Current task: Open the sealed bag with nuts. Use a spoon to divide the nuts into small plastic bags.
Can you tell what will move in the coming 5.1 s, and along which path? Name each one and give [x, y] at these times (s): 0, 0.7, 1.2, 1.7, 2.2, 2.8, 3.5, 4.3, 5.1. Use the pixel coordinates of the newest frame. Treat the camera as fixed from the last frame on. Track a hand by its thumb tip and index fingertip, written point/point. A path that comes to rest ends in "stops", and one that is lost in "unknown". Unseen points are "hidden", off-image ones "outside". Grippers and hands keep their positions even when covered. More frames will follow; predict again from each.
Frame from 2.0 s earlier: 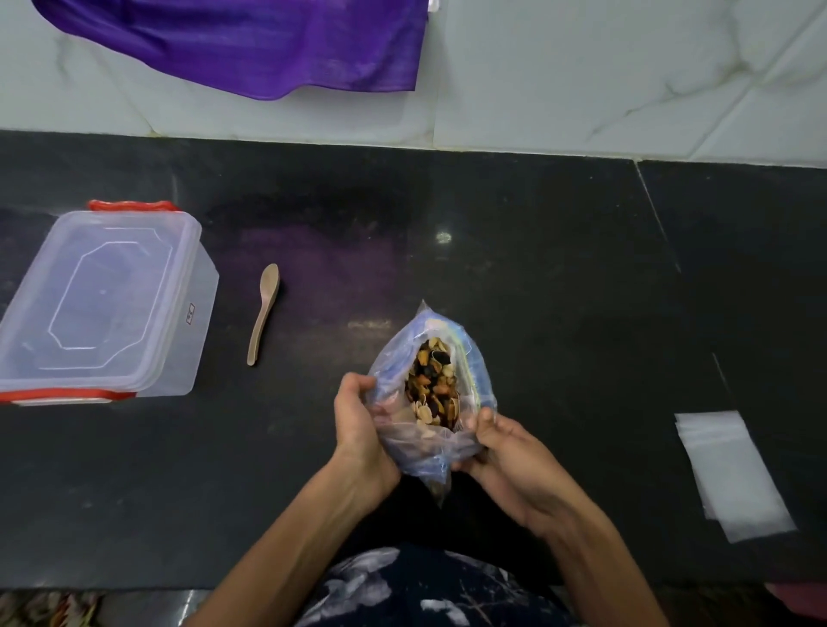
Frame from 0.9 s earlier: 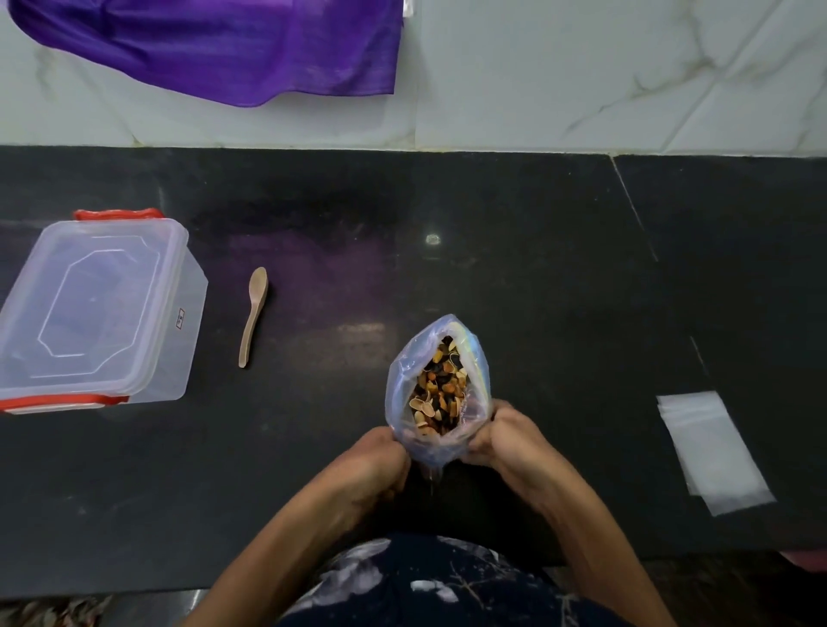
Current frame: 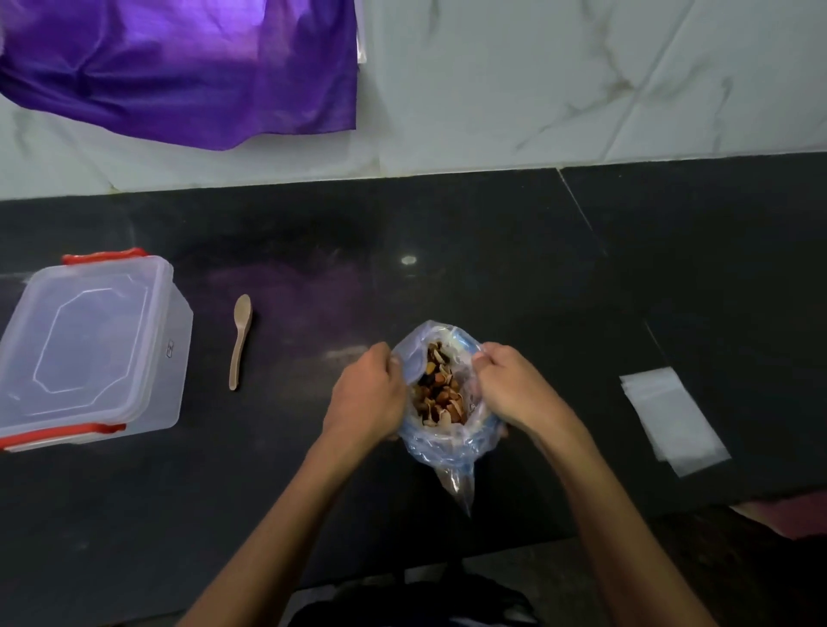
large plastic bag of mixed nuts: [443, 397] [446, 410] [460, 413] [507, 404] [564, 400] [579, 405] stops
wooden spoon: [239, 339] [239, 339] [239, 339] [239, 339] [239, 339] [239, 339] [238, 336] [425, 331] [596, 411]
left hand: [392, 348]/[395, 375] [462, 518]/[389, 375] [472, 498]/[405, 369] [514, 484]/[487, 362] [584, 481]/[549, 364] [541, 451]/[490, 332] [232, 385]/[198, 351] [340, 361]/[313, 316] [511, 380]/[491, 328]
right hand: [473, 352]/[463, 375] [468, 297]/[435, 336] [469, 324]/[450, 335] [533, 385]/[521, 376] [588, 381]/[579, 367] [594, 346]/[593, 317] [228, 347]/[252, 356] [444, 333]/[436, 344] [610, 399]/[611, 411]

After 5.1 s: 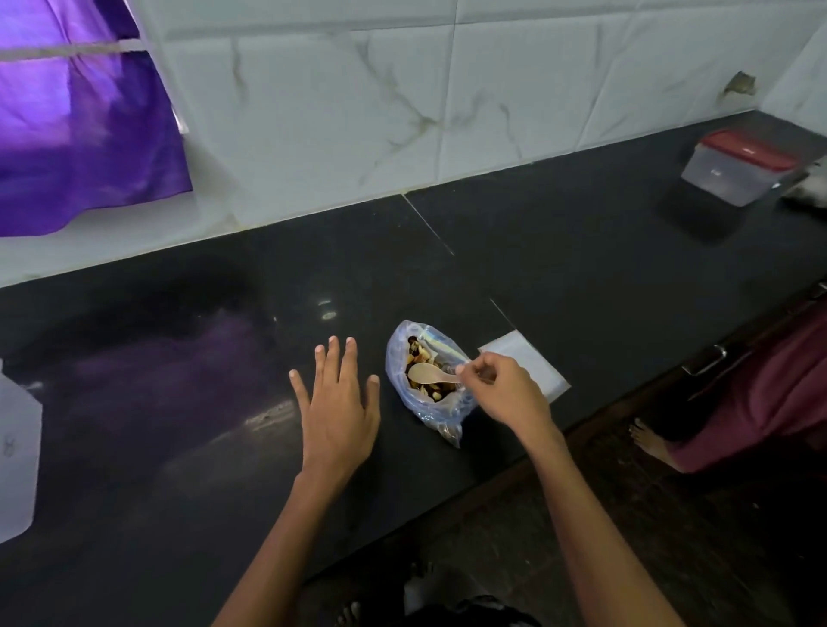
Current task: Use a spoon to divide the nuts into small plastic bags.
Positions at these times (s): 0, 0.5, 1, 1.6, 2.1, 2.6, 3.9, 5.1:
small clear zip bag: hidden [516, 368] [529, 361] [535, 363] [330, 332] [242, 389] [284, 389] [277, 396]
left hand: [369, 370]/[343, 331] [385, 357]/[357, 323] [375, 360]/[342, 330] [306, 377]/[277, 350] [262, 343]/[267, 348] [232, 380]/[240, 379] [269, 376]/[272, 386] [319, 402]/[287, 352]
right hand: [457, 363]/[464, 374] [512, 358]/[535, 343] [525, 345]/[534, 347] [537, 344]/[538, 342] [335, 312]/[338, 312] [253, 405]/[243, 386] [294, 362]/[302, 377] [277, 386]/[244, 367]

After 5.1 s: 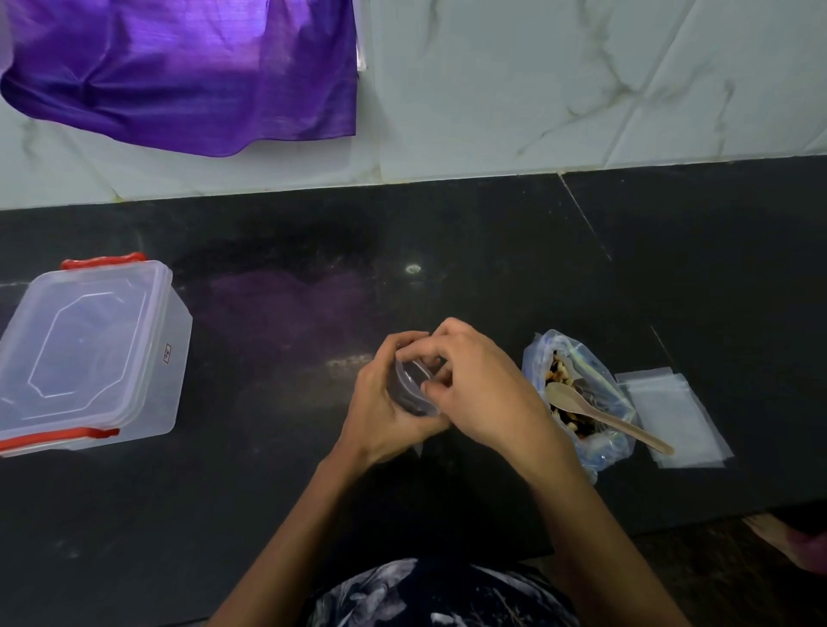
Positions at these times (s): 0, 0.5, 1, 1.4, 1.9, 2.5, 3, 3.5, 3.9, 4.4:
wooden spoon: [605, 418] [605, 418] [598, 414] [593, 411] [623, 387] [626, 391] [615, 390] [622, 393] [612, 400] [603, 406]
small clear zip bag: [413, 385] [414, 380] [456, 396] [493, 411] [509, 408] [522, 421] [520, 427] [519, 428] [520, 427] [523, 421]
left hand: [455, 405]/[432, 340] [460, 397]/[424, 320] [495, 407]/[471, 351] [535, 429]/[508, 364] [547, 426]/[521, 350] [558, 439]/[538, 368] [552, 445]/[542, 398] [545, 448]/[539, 406] [552, 447]/[540, 406] [556, 443]/[539, 384]
right hand: [419, 377]/[389, 347] [421, 364]/[404, 357] [508, 353]/[505, 339] [609, 422]/[627, 411] [631, 373]/[622, 383] [648, 374]/[633, 374] [642, 377]/[624, 375] [641, 375]/[629, 385] [634, 388]/[616, 391] [629, 406]/[609, 400]

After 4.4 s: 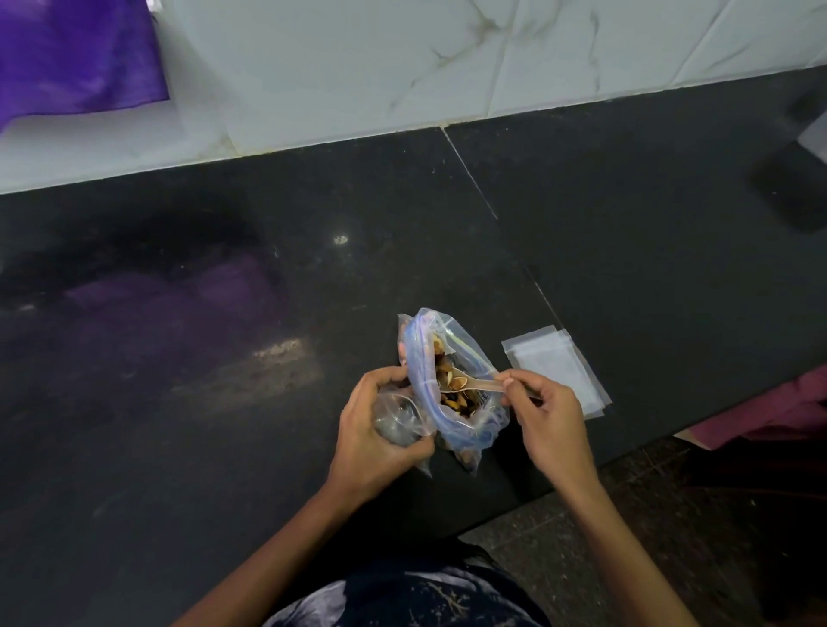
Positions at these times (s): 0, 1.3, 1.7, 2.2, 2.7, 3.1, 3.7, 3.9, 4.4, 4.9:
wooden spoon: [481, 384] [456, 365] [421, 372] [494, 351] [485, 380] [488, 383] [484, 395] [488, 395] [485, 405] [502, 397]
small clear zip bag: [401, 416] [390, 385] [389, 389] [388, 389] [399, 412] [407, 420] [405, 425] [406, 427] [404, 427] [395, 410]
left hand: [436, 433]/[414, 373] [431, 388]/[369, 310] [435, 388]/[363, 311] [431, 388]/[364, 321] [439, 409]/[382, 348] [442, 409]/[389, 357] [441, 415]/[393, 364] [443, 416]/[394, 361] [440, 414]/[389, 362] [436, 396]/[372, 342]
right hand: [509, 378]/[488, 376] [497, 356]/[477, 357] [451, 400]/[440, 377] [523, 348]/[513, 335] [500, 363]/[484, 359] [504, 353]/[488, 351] [490, 362]/[483, 368] [502, 369]/[494, 379] [508, 398]/[495, 403] [532, 394]/[520, 395]

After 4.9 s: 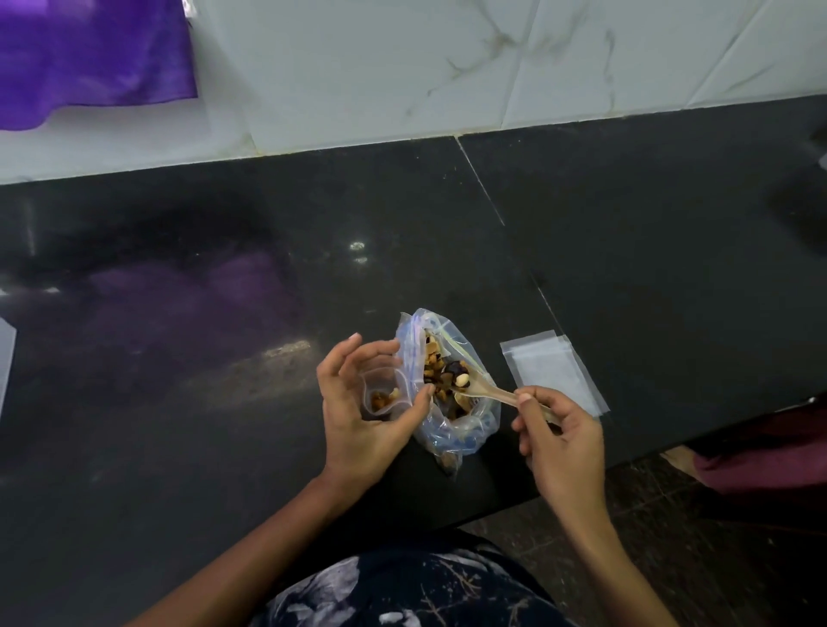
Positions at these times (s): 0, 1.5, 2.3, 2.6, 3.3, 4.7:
wooden spoon: [492, 392] [426, 390] [487, 383] [467, 379] [462, 382] [426, 383]
small clear zip bag: [384, 394] [382, 397] [381, 408] [382, 416] [389, 425] [384, 393]
left hand: [426, 386]/[365, 325] [429, 398]/[373, 324] [427, 400]/[369, 332] [432, 416]/[368, 340] [437, 424]/[378, 348] [431, 396]/[375, 317]
right hand: [524, 392]/[511, 392] [452, 422]/[448, 396] [510, 386]/[502, 376] [479, 401]/[477, 380] [486, 383]/[474, 381] [452, 422]/[444, 391]

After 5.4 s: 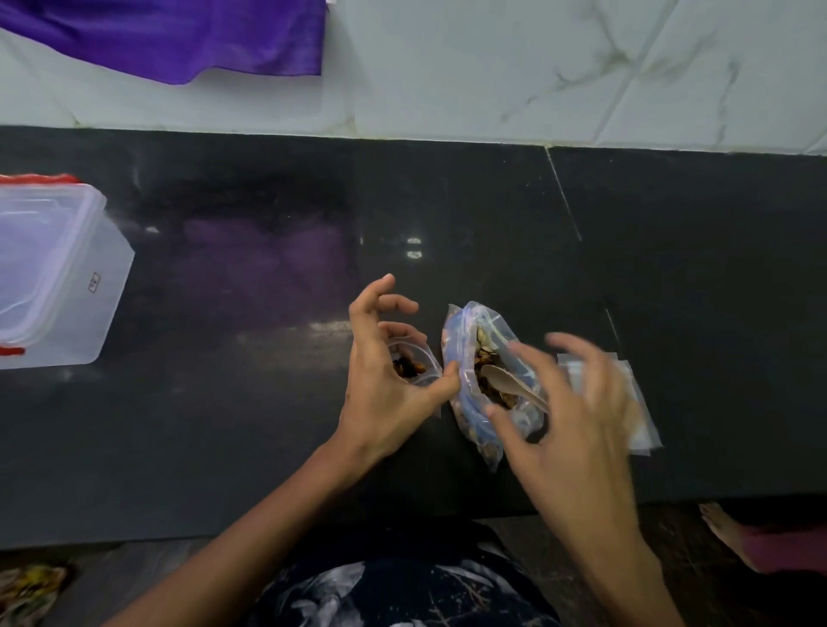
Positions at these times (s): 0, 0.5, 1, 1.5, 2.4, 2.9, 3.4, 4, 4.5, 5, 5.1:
small clear zip bag: [412, 366] [345, 350] [289, 297] [278, 277] [298, 302] [290, 302] [291, 302] [289, 309] [276, 313] [252, 305] [236, 302]
left hand: [465, 367]/[406, 280] [325, 329]/[321, 280] [254, 271]/[281, 261] [250, 221]/[267, 253] [286, 261]/[297, 279] [257, 242]/[290, 272] [262, 252]/[278, 276] [268, 257]/[290, 280] [248, 269]/[255, 288] [227, 275]/[230, 289] [208, 273]/[213, 285]
right hand: [480, 411]/[503, 347] [370, 329]/[371, 312] [325, 274]/[317, 280] [293, 238]/[296, 240] [311, 264]/[301, 278] [314, 259]/[308, 275] [313, 264]/[312, 279] [288, 268]/[276, 274] [296, 272]/[287, 285] [269, 264]/[260, 278] [244, 268]/[237, 284]

